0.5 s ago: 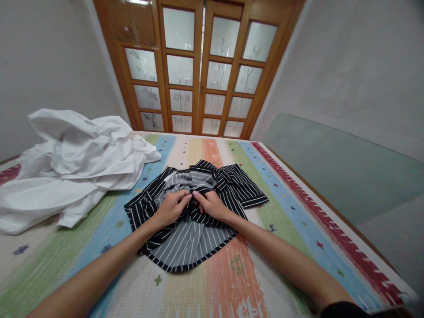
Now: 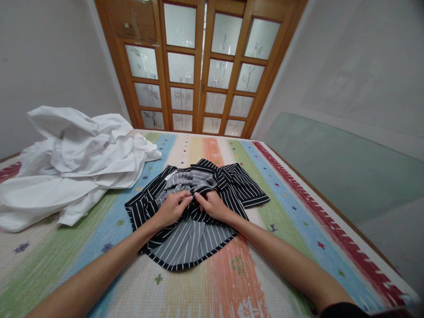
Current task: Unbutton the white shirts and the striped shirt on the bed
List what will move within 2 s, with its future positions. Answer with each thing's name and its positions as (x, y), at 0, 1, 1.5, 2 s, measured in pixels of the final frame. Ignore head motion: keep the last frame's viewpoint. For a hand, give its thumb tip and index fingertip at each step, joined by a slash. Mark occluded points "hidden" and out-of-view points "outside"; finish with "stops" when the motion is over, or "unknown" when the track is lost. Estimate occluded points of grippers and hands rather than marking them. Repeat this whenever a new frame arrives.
black and white striped shirt: (194, 212) (194, 213) (194, 214) (185, 207)
left hand: (193, 198)/(192, 203) (196, 200)/(192, 204) (195, 199)/(188, 206) (110, 158)/(112, 162)
right hand: (194, 194)/(200, 207) (194, 194)/(198, 199) (199, 188)/(203, 192) (252, 158)/(251, 159)

